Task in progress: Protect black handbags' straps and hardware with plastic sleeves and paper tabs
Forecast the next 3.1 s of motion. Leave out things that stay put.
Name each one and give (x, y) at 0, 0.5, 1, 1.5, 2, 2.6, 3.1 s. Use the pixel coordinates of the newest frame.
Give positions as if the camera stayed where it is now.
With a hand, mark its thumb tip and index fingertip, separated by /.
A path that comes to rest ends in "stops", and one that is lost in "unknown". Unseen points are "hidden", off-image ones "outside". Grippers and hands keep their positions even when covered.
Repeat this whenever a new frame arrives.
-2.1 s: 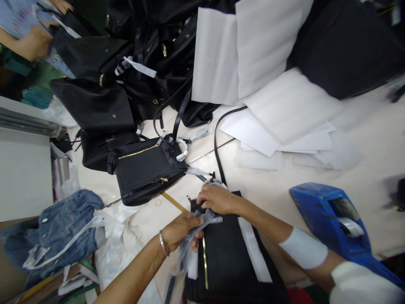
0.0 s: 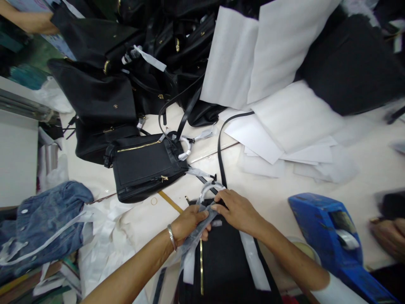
clear plastic strap sleeve: (197, 231) (193, 235) (193, 235) (190, 241) (194, 234) (190, 239) (182, 270)
left hand: (212, 211)/(209, 221) (200, 216)/(201, 231) (197, 224)/(198, 234) (198, 222)/(199, 235) (201, 215)/(204, 227) (196, 214)/(204, 232) (171, 295)/outside
right hand: (215, 206)/(216, 204) (218, 204)/(220, 206) (220, 199)/(217, 199) (209, 205)/(204, 205) (204, 211)/(205, 208) (206, 204)/(206, 206) (205, 204)/(204, 202)

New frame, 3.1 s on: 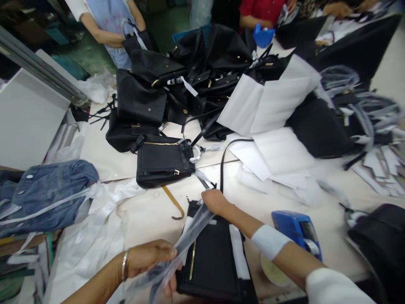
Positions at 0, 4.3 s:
clear plastic strap sleeve: (184, 243) (399, 136)
black handbag with gold zipper: (163, 163) (184, 269)
left hand: (180, 250)/(183, 269) (92, 266)/(120, 239)
right hand: (207, 199)/(205, 199) (215, 269)/(224, 248)

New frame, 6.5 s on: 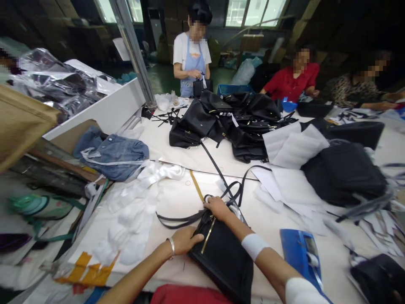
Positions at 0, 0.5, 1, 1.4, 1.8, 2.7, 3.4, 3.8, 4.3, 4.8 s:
black handbag with gold zipper: (223, 255) (219, 251) (218, 245) (223, 250) (230, 246) (239, 247) (239, 254) (242, 253) (242, 253) (239, 254)
small white wrapping sheet: hidden hidden hidden hidden (277, 196) (263, 231) (246, 239) (254, 241) (258, 249) (255, 253)
left hand: (203, 237)/(200, 238) (182, 219)/(185, 209) (202, 228)/(198, 218) (210, 235)/(207, 222) (249, 241)/(244, 234) (262, 239)/(258, 238) (254, 238)/(253, 241) (256, 235)/(256, 240) (258, 237)/(258, 237) (258, 238)/(251, 230)
right hand: (207, 207)/(205, 206) (217, 208)/(214, 195) (239, 252)/(249, 241) (271, 218)/(270, 215) (276, 203)/(270, 200) (266, 238)/(258, 229) (248, 244)/(245, 229) (257, 237)/(254, 233) (266, 245)/(254, 235) (265, 250)/(252, 240)

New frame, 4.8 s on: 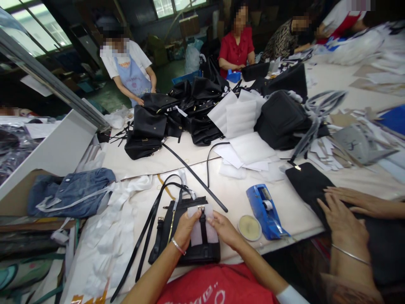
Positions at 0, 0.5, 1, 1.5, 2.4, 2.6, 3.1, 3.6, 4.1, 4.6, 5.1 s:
small white wrapping sheet: (202, 225) (203, 225) (202, 225) (204, 224) (210, 223) (211, 221) (209, 222) (216, 220) (222, 217) (212, 229) (213, 230)
left hand: (200, 211)/(201, 206) (201, 211)/(207, 211) (202, 210)/(207, 212) (205, 210)/(209, 211) (217, 222)/(219, 218) (218, 225)/(221, 215) (213, 216)/(212, 218) (216, 221)/(216, 218) (219, 228)/(225, 224) (219, 219)/(213, 216) (219, 221)/(214, 217)
right hand: (208, 218)/(203, 214) (211, 220)/(209, 220) (210, 224)/(207, 222) (208, 216)/(203, 211) (214, 214)/(215, 213) (216, 213)/(217, 215) (217, 214)/(217, 216) (221, 216)/(224, 223) (225, 216)/(226, 222) (256, 221)/(254, 224) (283, 227)/(283, 231)

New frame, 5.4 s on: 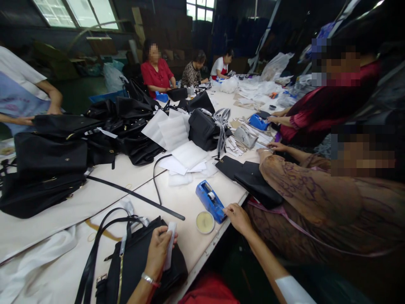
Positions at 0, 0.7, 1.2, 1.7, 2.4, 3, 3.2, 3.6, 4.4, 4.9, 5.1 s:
black handbag with gold zipper: (142, 265) (138, 276) (131, 274) (133, 261) (134, 265) (129, 273) (131, 270) (136, 262) (142, 253) (141, 264) (141, 266)
small white wrapping sheet: (170, 244) (170, 244) (168, 233) (164, 242) (166, 243) (164, 241) (164, 238) (163, 238) (166, 236) (164, 240) (166, 240)
piece of clear tape: (224, 210) (231, 217) (168, 228) hidden hidden hidden hidden hidden hidden hidden hidden
piece of clear tape: hidden hidden hidden hidden hidden hidden hidden hidden (219, 205) (224, 210) (224, 211)
left hand: (172, 230)/(168, 229) (170, 230)/(166, 230) (168, 231)/(167, 230) (161, 225)/(161, 225) (161, 233)/(170, 235) (162, 236)/(170, 237) (164, 235)/(170, 236) (168, 235)/(170, 237) (170, 231)/(172, 233) (168, 235)/(171, 235) (168, 237)/(171, 236)
right hand: (226, 210)/(227, 214) (229, 220)/(228, 222) (174, 226)/(170, 229) (171, 221)/(173, 219) (168, 220)/(171, 224) (169, 238)/(169, 237) (169, 240)/(168, 237) (179, 252)/(172, 235) (221, 205)/(222, 208) (226, 211)/(228, 217) (227, 215)/(228, 221)

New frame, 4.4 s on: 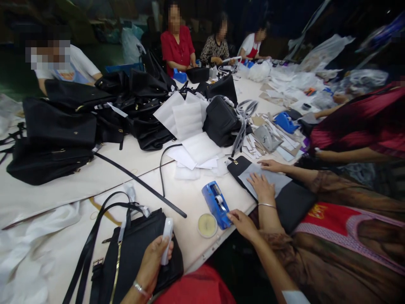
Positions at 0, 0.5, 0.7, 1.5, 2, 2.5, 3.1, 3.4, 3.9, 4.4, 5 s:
black handbag with gold zipper: (138, 258) (135, 270) (136, 272) (126, 278) (125, 271) (137, 243) (135, 254) (128, 270) (128, 260) (128, 252) outside
small white wrapping sheet: hidden hidden hidden hidden hidden hidden hidden hidden (182, 173) (175, 185) outside
piece of clear tape: (227, 214) (234, 223) (233, 223) (162, 247) hidden hidden hidden hidden hidden hidden hidden
left hand: (171, 239)/(173, 238) (168, 243)/(171, 241) (168, 245)/(171, 241) (169, 246)/(169, 249) (167, 243)/(169, 245) (161, 231)/(165, 238) (161, 226)/(168, 229) (138, 242)/(142, 247) unknown
right hand: (230, 215)/(230, 217) (236, 225)/(237, 232) (236, 229)/(236, 235) (169, 246)/(164, 250) (172, 239)/(169, 225) (163, 235)/(162, 215) (173, 217)/(164, 212) (160, 244)/(153, 240) (184, 173)/(193, 171) (182, 187)/(183, 189) (55, 290)/(53, 293)

